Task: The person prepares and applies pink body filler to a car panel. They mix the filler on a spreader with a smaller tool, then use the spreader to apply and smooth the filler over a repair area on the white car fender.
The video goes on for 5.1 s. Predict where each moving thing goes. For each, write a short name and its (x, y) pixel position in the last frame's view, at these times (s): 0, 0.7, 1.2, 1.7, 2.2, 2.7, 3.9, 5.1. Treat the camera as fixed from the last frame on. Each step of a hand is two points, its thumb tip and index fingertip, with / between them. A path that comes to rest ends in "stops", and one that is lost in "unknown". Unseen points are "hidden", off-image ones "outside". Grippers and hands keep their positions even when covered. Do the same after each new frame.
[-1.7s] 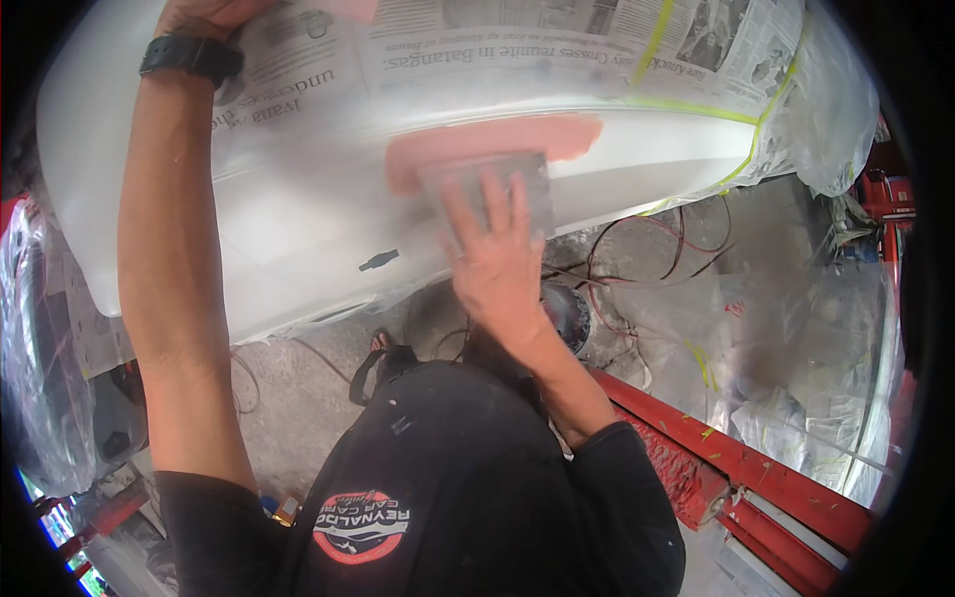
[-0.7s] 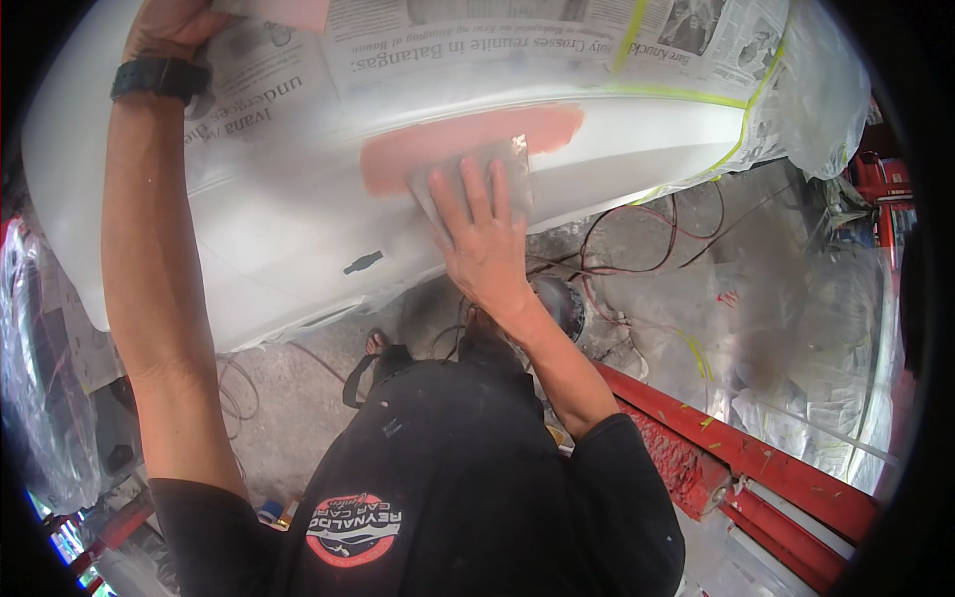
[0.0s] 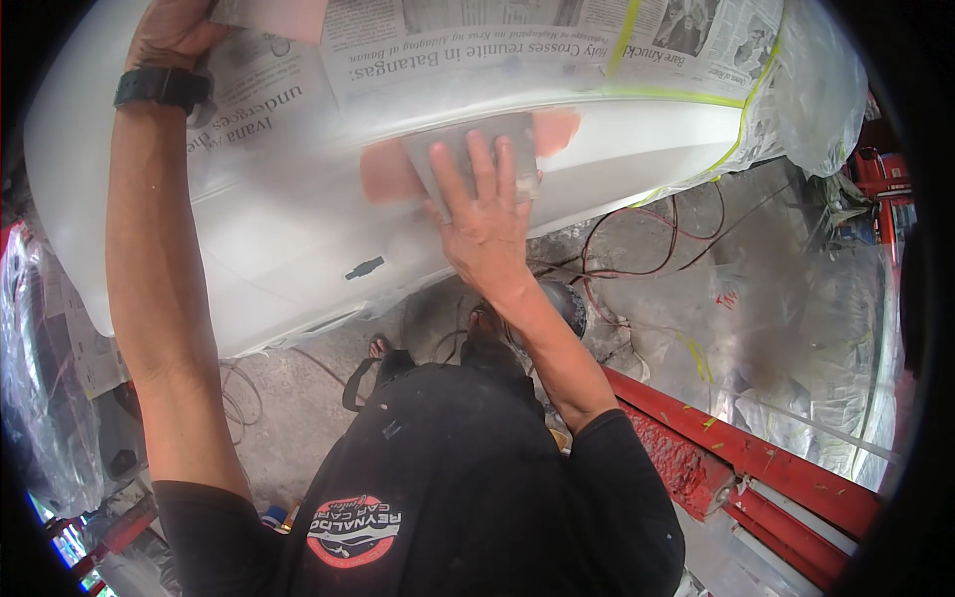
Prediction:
thin metal filler spreader: (472, 160) (468, 179) (475, 197) (470, 162) (463, 213) (604, 203) (494, 192) (507, 166)
metal plate with a dollop of pink filler: (273, 12) (274, 17) (270, 13) (272, 15) (270, 14) outside outside outside
right hand: (435, 205)/(434, 149) (433, 216)/(431, 168) (441, 239)/(440, 184) (431, 206)/(431, 150) (426, 257)/(426, 205) (633, 222)/(621, 195) (493, 239)/(463, 183) (497, 208)/(474, 150)

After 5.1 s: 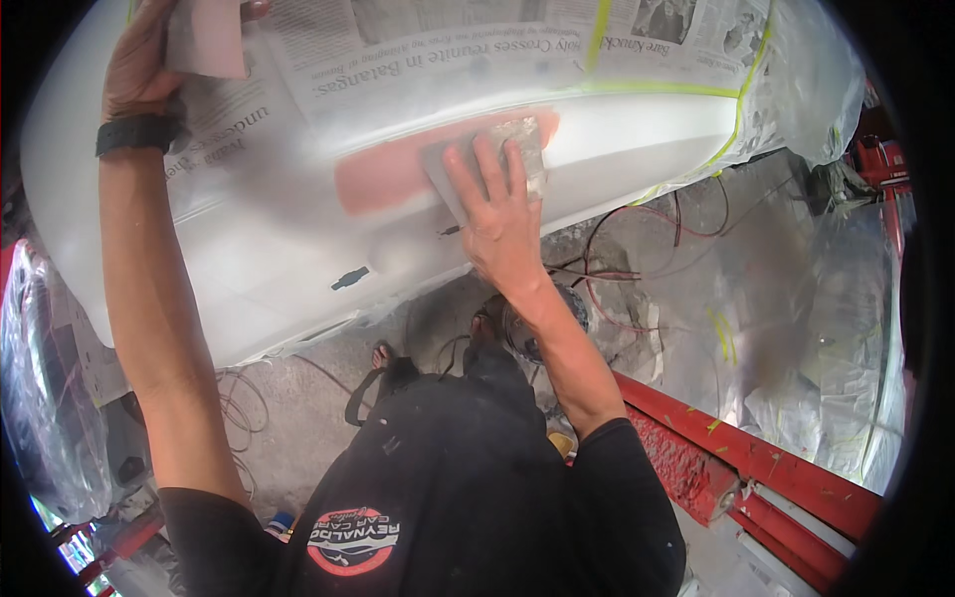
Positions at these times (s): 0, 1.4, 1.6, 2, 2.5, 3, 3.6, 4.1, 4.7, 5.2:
thin metal filler spreader: (483, 170) (479, 169) (480, 194) (483, 165) (468, 182) (509, 177) (517, 144) (509, 172) (518, 146) (502, 198)
right hand: (477, 212)/(447, 156) (471, 216)/(445, 156) (472, 242)/(446, 184) (473, 224)/(448, 152) (454, 231)/(432, 171) (495, 227)/(474, 164) (504, 190)/(486, 130) (486, 210)/(478, 163) (484, 184)/(486, 130) (476, 238)/(470, 189)

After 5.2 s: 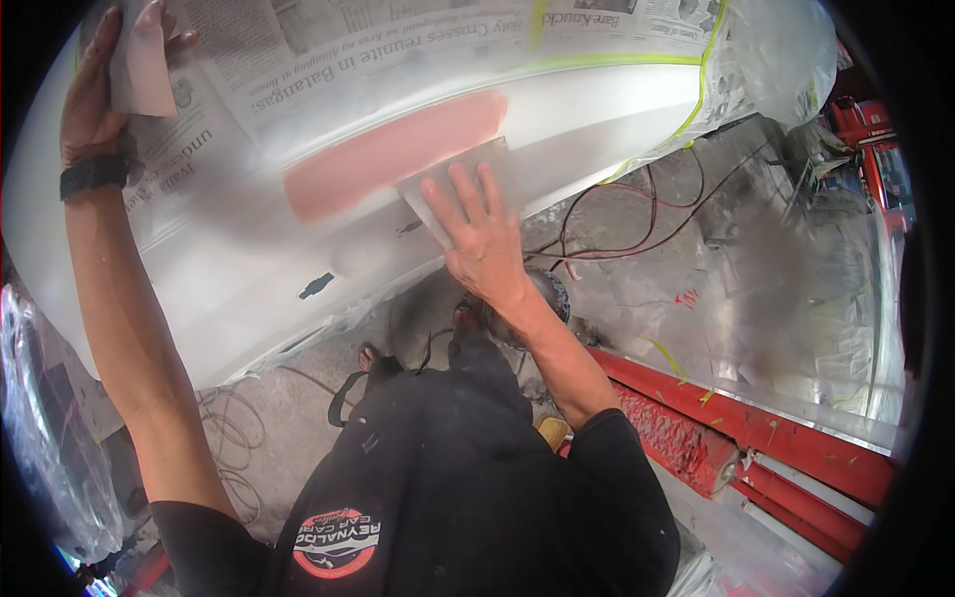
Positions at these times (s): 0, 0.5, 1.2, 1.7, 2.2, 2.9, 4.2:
thin metal filler spreader: (461, 190) (500, 132) (486, 154) (507, 127) (494, 144) (501, 143) (505, 122)
right hand: (440, 233)/(427, 184) (464, 172)/(465, 120) (456, 198)/(452, 150) (473, 168)/(473, 117) (462, 181)/(460, 135) (467, 177)/(469, 131) (468, 161)/(469, 112)

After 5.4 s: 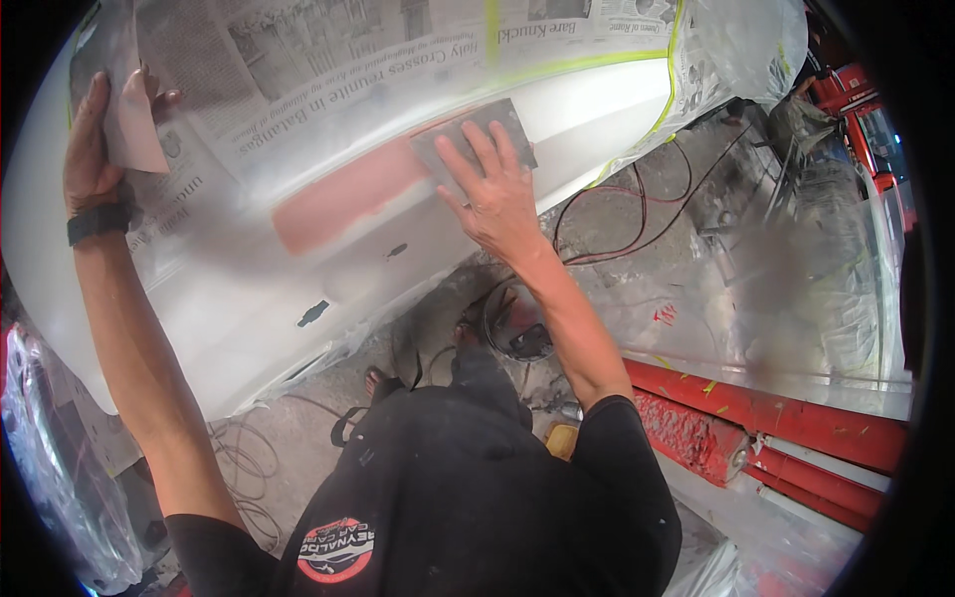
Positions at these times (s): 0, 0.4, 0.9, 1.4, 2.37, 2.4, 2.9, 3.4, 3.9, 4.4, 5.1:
thin metal filler spreader: (476, 148) (474, 161) (465, 150) (472, 187) (478, 207) (483, 210) (518, 246) (490, 246) (398, 298) (446, 318) (503, 228)
metal plate with a dollop of pink filler: (121, 103) (122, 104) (122, 103) (122, 109) (131, 97) (130, 95) (293, 228) (289, 336) (278, 337) (285, 387) (289, 393)
left hand: (95, 86)/(141, 70) (95, 88)/(140, 67) (93, 88)/(144, 68) (95, 92)/(137, 78) (108, 80)/(150, 69) (111, 78)/(152, 67) (277, 234)/(279, 203) (264, 348)/(273, 318) (270, 350)/(287, 328) (266, 390)/(278, 370) (272, 401)/(280, 385)
right hand: (442, 191)/(439, 144) (444, 204)/(440, 157) (433, 193)/(431, 148) (449, 228)/(441, 185) (463, 238)/(451, 200) (469, 238)/(460, 198) (514, 271)/(514, 233) (496, 272)/(464, 223) (427, 342)/(364, 317) (451, 347)/(435, 310) (484, 250)/(489, 205)

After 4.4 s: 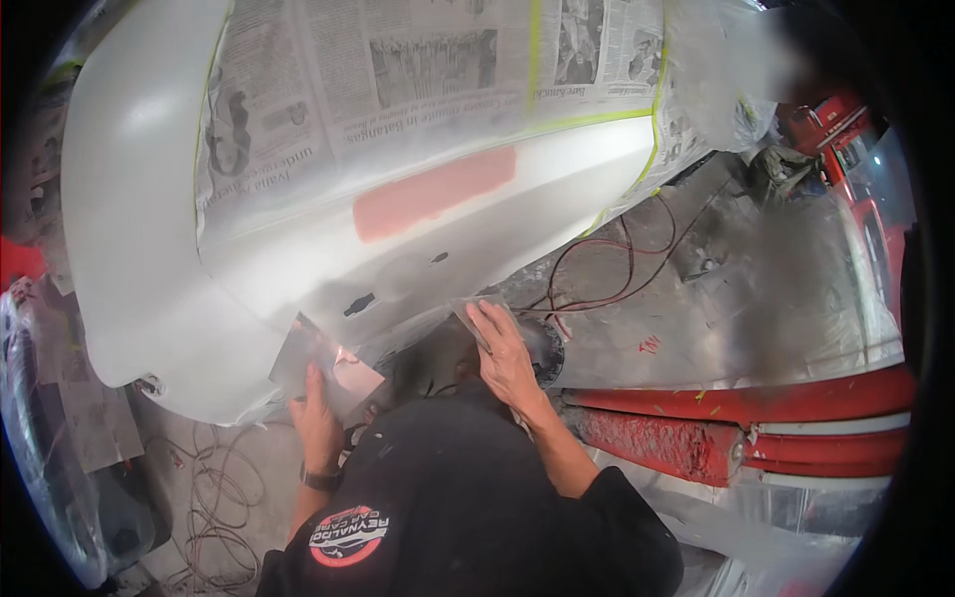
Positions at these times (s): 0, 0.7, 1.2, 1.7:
thin metal filler spreader: (480, 315) (532, 238) (533, 220) (507, 174)
metal plate with a dollop of pink filler: (325, 369) (324, 379) (362, 345) (361, 348)
left hand: (309, 367)/(318, 354) (308, 383)/(315, 373) (351, 350)/(348, 333) (346, 352)/(348, 337)
right hand: (482, 342)/(473, 306) (515, 257)/(522, 219) (513, 241)/(517, 201) (485, 204)/(482, 165)

